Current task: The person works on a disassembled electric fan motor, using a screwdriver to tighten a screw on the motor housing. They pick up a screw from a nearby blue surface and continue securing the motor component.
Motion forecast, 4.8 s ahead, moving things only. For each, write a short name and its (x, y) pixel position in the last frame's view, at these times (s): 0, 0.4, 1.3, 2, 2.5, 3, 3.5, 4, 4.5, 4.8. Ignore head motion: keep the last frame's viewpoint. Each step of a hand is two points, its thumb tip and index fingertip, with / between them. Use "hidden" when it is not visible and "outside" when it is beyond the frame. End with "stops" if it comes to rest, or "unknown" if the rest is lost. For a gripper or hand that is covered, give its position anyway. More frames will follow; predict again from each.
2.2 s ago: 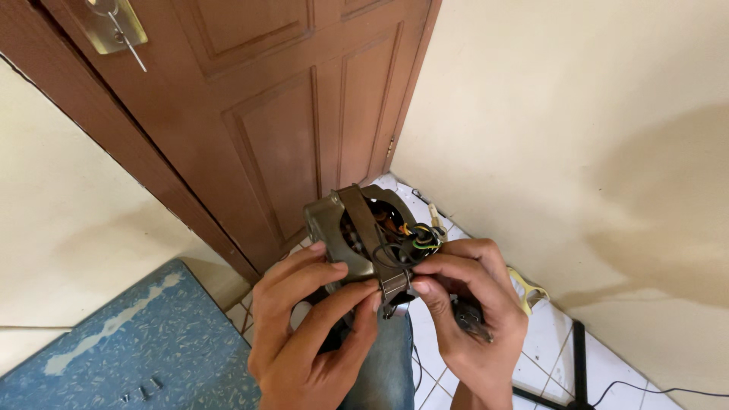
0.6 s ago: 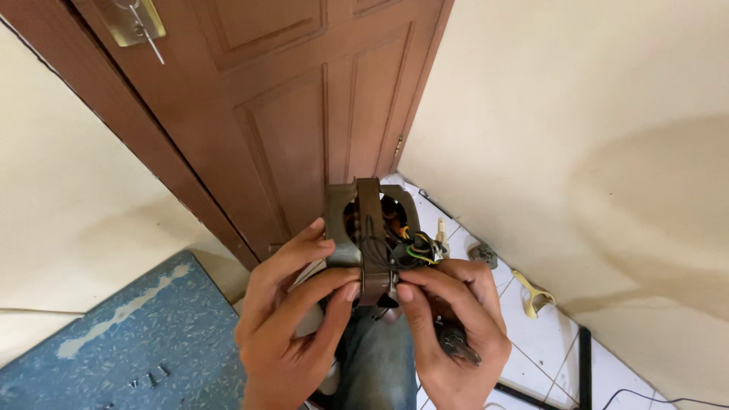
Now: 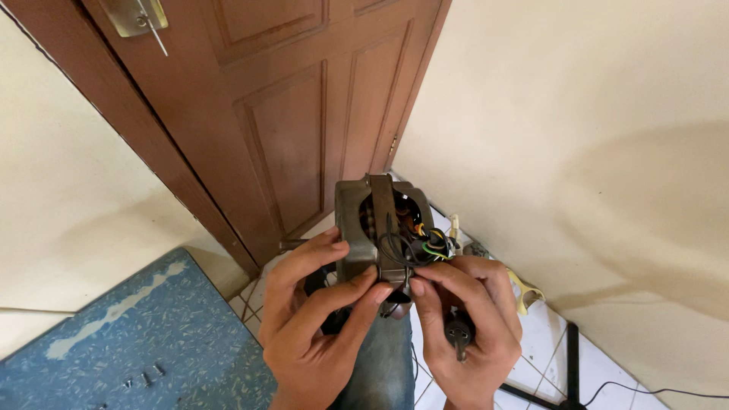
black-handled screwdriver: (458, 331) (456, 333) (457, 336) (461, 325) (458, 324) (455, 324) (451, 318) (458, 328) stops

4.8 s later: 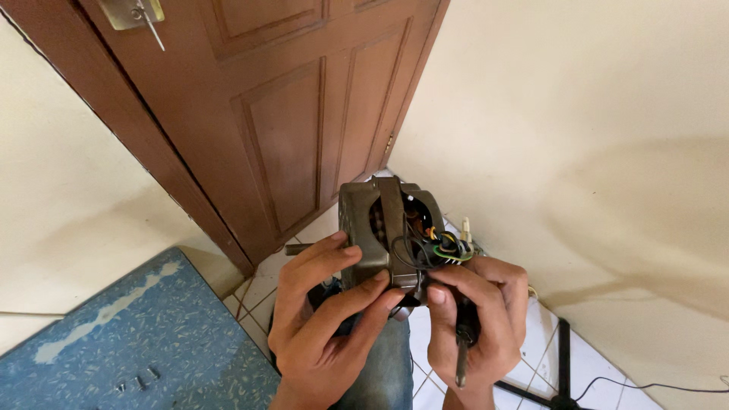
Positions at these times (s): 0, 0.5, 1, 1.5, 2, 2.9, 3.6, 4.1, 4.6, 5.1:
black-handled screwdriver: (465, 335) (455, 349) (456, 350) (455, 351) (458, 356) (452, 350) (451, 349) (455, 351) (450, 347) (451, 346)
right hand: (431, 278)/(445, 268) (426, 291)/(440, 275) (429, 289)/(440, 275) (428, 290)/(441, 277) (434, 291)/(443, 278) (425, 290)/(436, 276) stops

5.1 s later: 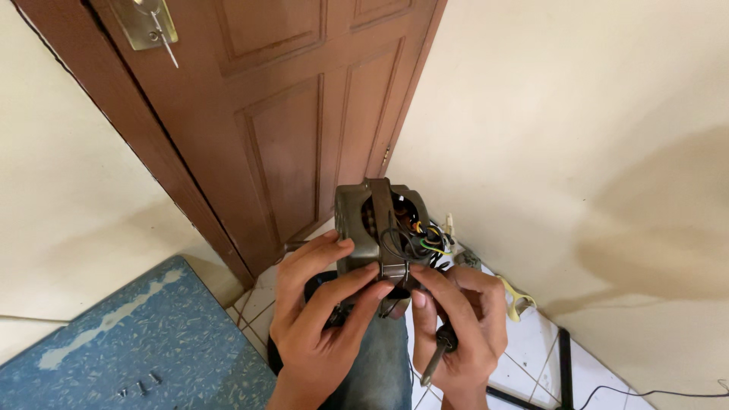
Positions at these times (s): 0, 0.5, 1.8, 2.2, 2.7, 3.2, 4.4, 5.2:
black-handled screwdriver: (444, 339) (443, 338) (444, 341) (441, 341) (450, 335) (445, 364) (326, 318) (321, 308)
left hand: (388, 287)/(367, 269) (391, 288)/(374, 269) (389, 288)/(368, 267) (389, 292)/(377, 269) (389, 301)/(379, 274) (376, 363)/(360, 330) (324, 334)/(320, 301) (319, 328)/(309, 291)
right hand: (419, 284)/(425, 269) (421, 283)/(425, 265) (419, 289)/(431, 268) (423, 288)/(428, 269) (424, 287)/(430, 264) (421, 344)/(401, 324) (445, 287)/(444, 266) (433, 282)/(438, 267)

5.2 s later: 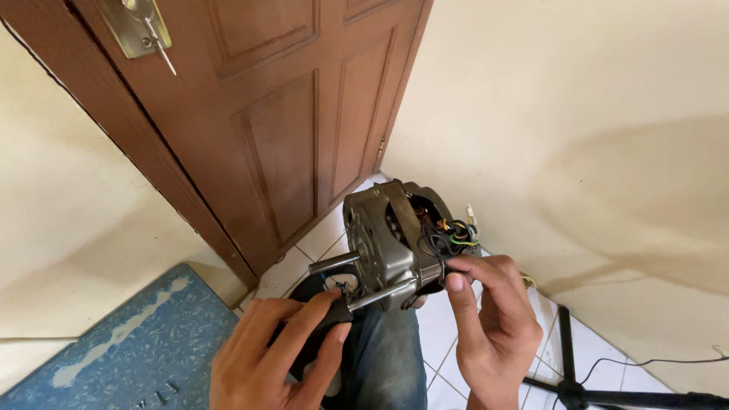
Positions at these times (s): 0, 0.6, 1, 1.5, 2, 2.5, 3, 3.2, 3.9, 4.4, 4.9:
metal electric fan motor: (396, 239) (393, 242) (391, 244) (388, 244) (386, 242) (386, 243) (384, 242) stops
black-handled screwdriver: (342, 310) (338, 309) (335, 309) (332, 312) (328, 314) (327, 315) (326, 319) (326, 314) (319, 312) stops
left hand: (342, 329)/(330, 294) (337, 333)/(328, 288) (332, 342)/(322, 291) (333, 329)/(312, 306) (323, 336)/(304, 308) (326, 330)/(303, 310) (323, 336)/(300, 308) (323, 333)/(302, 306) (314, 318)/(300, 312) (322, 331)/(301, 308) (312, 329)/(304, 299)
right hand: (449, 278)/(454, 262) (442, 278)/(450, 263) (438, 279)/(447, 263) (435, 277)/(445, 263) (433, 278)/(442, 264) (432, 276)/(442, 264) (430, 275)/(440, 263) (431, 274)/(439, 261) (425, 280)/(434, 264) (425, 275)/(433, 261) (423, 274)/(432, 260)

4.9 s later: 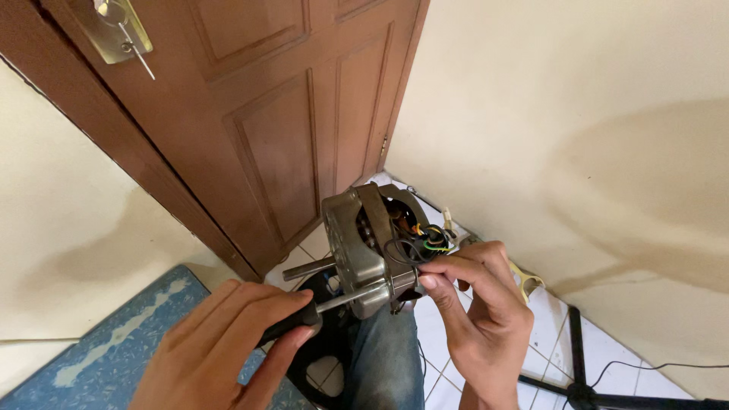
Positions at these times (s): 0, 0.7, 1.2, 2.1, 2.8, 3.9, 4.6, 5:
left hand: (303, 333)/(295, 303) (300, 330)/(294, 303) (302, 332)/(295, 315) (304, 335)/(297, 309) (301, 332)/(297, 298) (298, 345)/(302, 320) (298, 341)/(293, 301) (303, 333)/(295, 302)

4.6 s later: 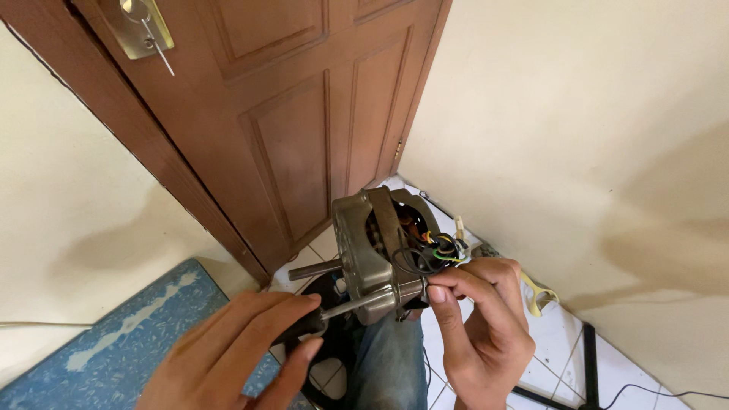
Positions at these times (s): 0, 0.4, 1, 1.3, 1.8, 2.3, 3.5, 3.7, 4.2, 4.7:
black-handled screwdriver: (313, 319) (317, 314) (324, 310) (325, 308) (317, 315) (316, 315) (318, 308) stops
left hand: (307, 344)/(304, 305) (313, 337)/(306, 305) (326, 340)/(316, 318) (322, 341)/(312, 319) (322, 339)/(309, 290) (315, 341)/(308, 299) (317, 338)/(310, 289) (317, 336)/(314, 286) (318, 336)/(306, 294) (319, 335)/(308, 290)

